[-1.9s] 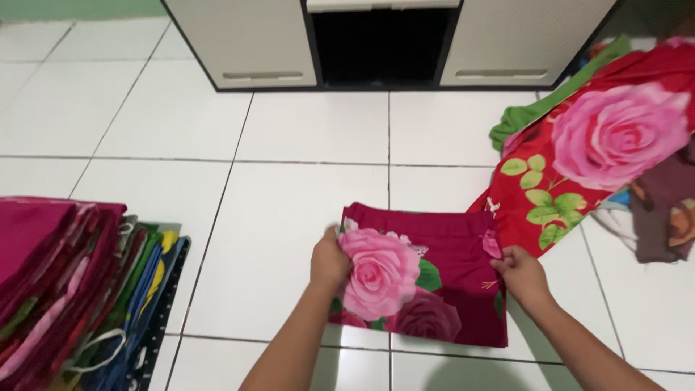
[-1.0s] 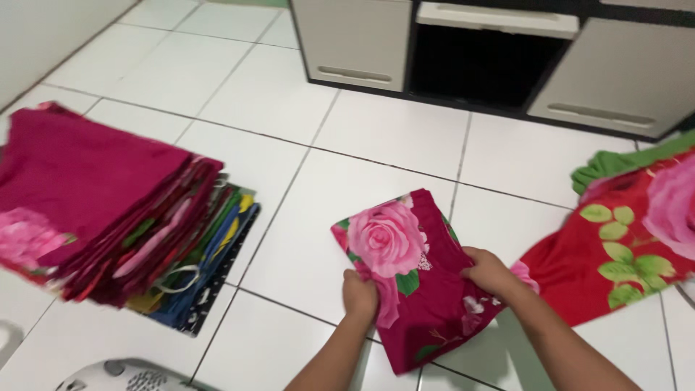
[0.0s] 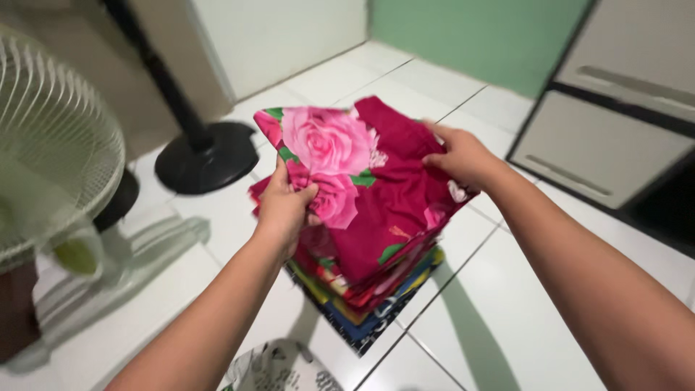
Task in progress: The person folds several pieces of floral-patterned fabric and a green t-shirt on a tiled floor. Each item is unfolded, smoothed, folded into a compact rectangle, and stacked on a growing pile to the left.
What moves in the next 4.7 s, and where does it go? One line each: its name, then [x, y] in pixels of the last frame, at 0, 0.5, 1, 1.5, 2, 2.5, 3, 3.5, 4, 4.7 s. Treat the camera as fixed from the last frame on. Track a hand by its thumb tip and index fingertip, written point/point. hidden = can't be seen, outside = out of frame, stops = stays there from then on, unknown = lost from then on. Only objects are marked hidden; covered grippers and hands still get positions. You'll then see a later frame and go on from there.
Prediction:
magenta rose-print fabric: [364, 182] [335, 182] [358, 192] [467, 231] stops
left hand: [316, 190]/[295, 151] [311, 223]/[268, 197] [465, 214]/[430, 174] outside outside [530, 368]/[529, 367] [452, 305]/[460, 297] [535, 292]/[523, 279] outside outside
right hand: [428, 163]/[426, 125] [415, 184]/[426, 163] [574, 243]/[592, 218] outside outside outside outside outside outside outside

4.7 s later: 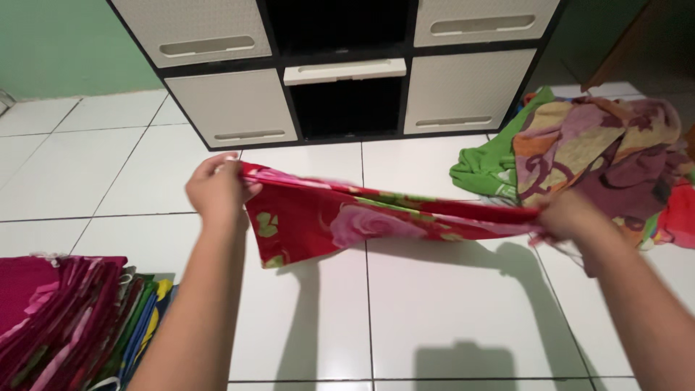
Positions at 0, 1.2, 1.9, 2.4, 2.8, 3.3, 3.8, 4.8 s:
red rose-print fabric: [375, 219] [401, 308] [400, 309] [380, 305] [369, 311] [370, 313] [352, 301] outside
left hand: [231, 156]/[231, 155] [345, 303]/[342, 287] [400, 303]/[402, 298] [335, 305]/[329, 291] [307, 320]/[302, 311] [316, 324]/[304, 321] [303, 306]/[301, 284] outside
right hand: [528, 215]/[520, 215] [488, 321]/[516, 322] [438, 281]/[442, 239] [363, 321]/[373, 288] [404, 306]/[431, 294] [406, 317]/[419, 320] [382, 275]/[377, 259] outside

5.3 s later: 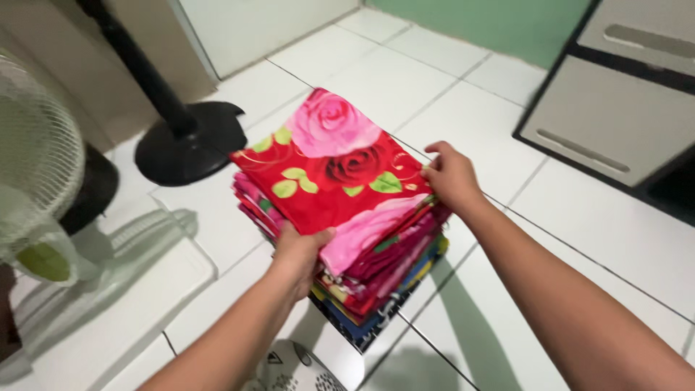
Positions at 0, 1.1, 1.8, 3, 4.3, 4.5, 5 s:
red rose-print fabric: [339, 179] [430, 222] stops
left hand: [330, 233]/[312, 222] outside outside outside/[693, 241] outside outside outside
right hand: [420, 179]/[426, 154] outside outside outside outside outside outside

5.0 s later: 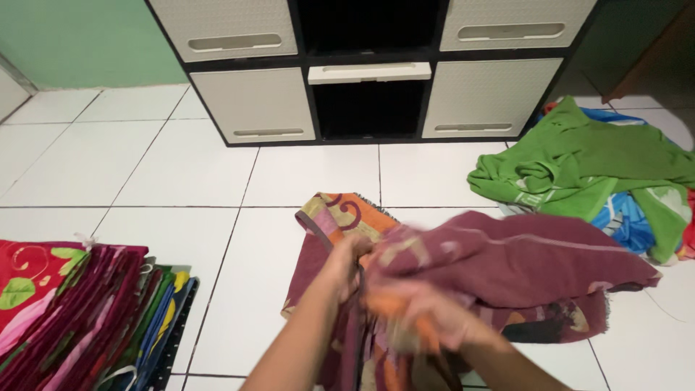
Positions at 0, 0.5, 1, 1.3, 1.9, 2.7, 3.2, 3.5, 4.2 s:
maroon patterned towel: [451, 282] [451, 305] [466, 300] [477, 309] [488, 249] [466, 253] [462, 302] [443, 305] [405, 291]
left hand: [367, 237]/[379, 242] [402, 287]/[429, 268] [386, 231]/[393, 217] [432, 221]/[397, 154] [318, 228]/[319, 224] [196, 216]/[199, 214] [426, 233]/[430, 188] [355, 250]/[359, 241] [323, 208]/[309, 154]
right hand: [409, 320]/[376, 291] [439, 237]/[423, 204] [451, 246]/[432, 229] [439, 225]/[445, 216] [541, 118]/[539, 90] [661, 147]/[663, 142] [426, 222]/[448, 196] [405, 291]/[400, 273] [434, 227]/[432, 220]

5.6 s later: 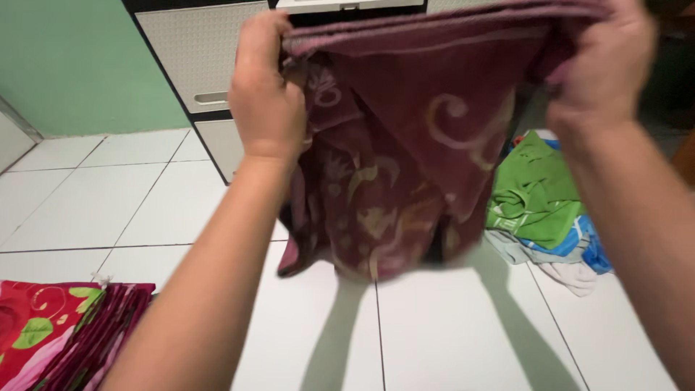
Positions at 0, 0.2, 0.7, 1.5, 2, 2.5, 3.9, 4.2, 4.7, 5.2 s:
maroon patterned towel: [402, 141] [425, 170] [419, 320] [406, 342] [443, 335] [433, 322] [457, 316] [442, 296] [454, 292] [456, 238]
left hand: [298, 69]/[291, 34] [349, 151]/[343, 127] [352, 315]/[349, 304] [274, 326]/[263, 349] [311, 322]/[309, 307] [359, 313]/[350, 319] [351, 307]/[351, 297] [344, 313]/[347, 302] [331, 304]/[336, 293] [253, 190]/[264, 160]
right hand: [566, 44]/[554, 8] [586, 114]/[551, 104] [525, 319]/[522, 317] [498, 330]/[519, 322] [577, 293]/[578, 297] [505, 336]/[506, 306] [615, 313]/[608, 310] [583, 293]/[562, 281] [616, 290]/[599, 279] outside

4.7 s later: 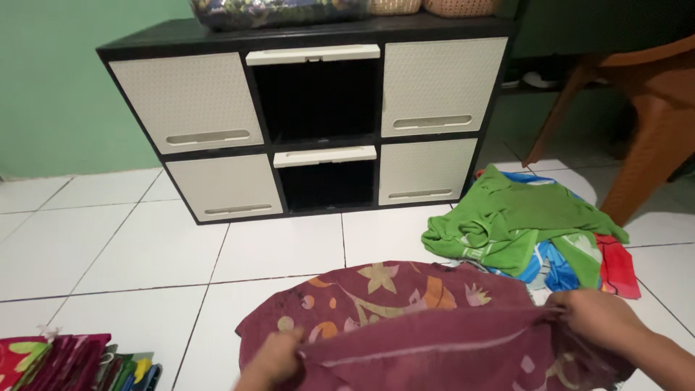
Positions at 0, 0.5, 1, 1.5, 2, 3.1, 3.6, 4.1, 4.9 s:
maroon patterned towel: [418, 331] [407, 277] [392, 268] [389, 245] [370, 181] [375, 347] [390, 348] [391, 356] outside
left hand: [296, 356]/[301, 343] [205, 242]/[217, 212] [118, 230]/[132, 218] [142, 224]/[154, 201] [170, 111]/[158, 69] outside [248, 337]/[244, 332] [261, 353]/[273, 362] outside
right hand: [561, 316]/[546, 306] [605, 200]/[602, 186] [649, 160]/[621, 157] [590, 188]/[578, 194] [581, 57]/[571, 43] [587, 389]/[581, 386] [506, 319]/[513, 295] [511, 355]/[516, 360] [541, 376]/outside

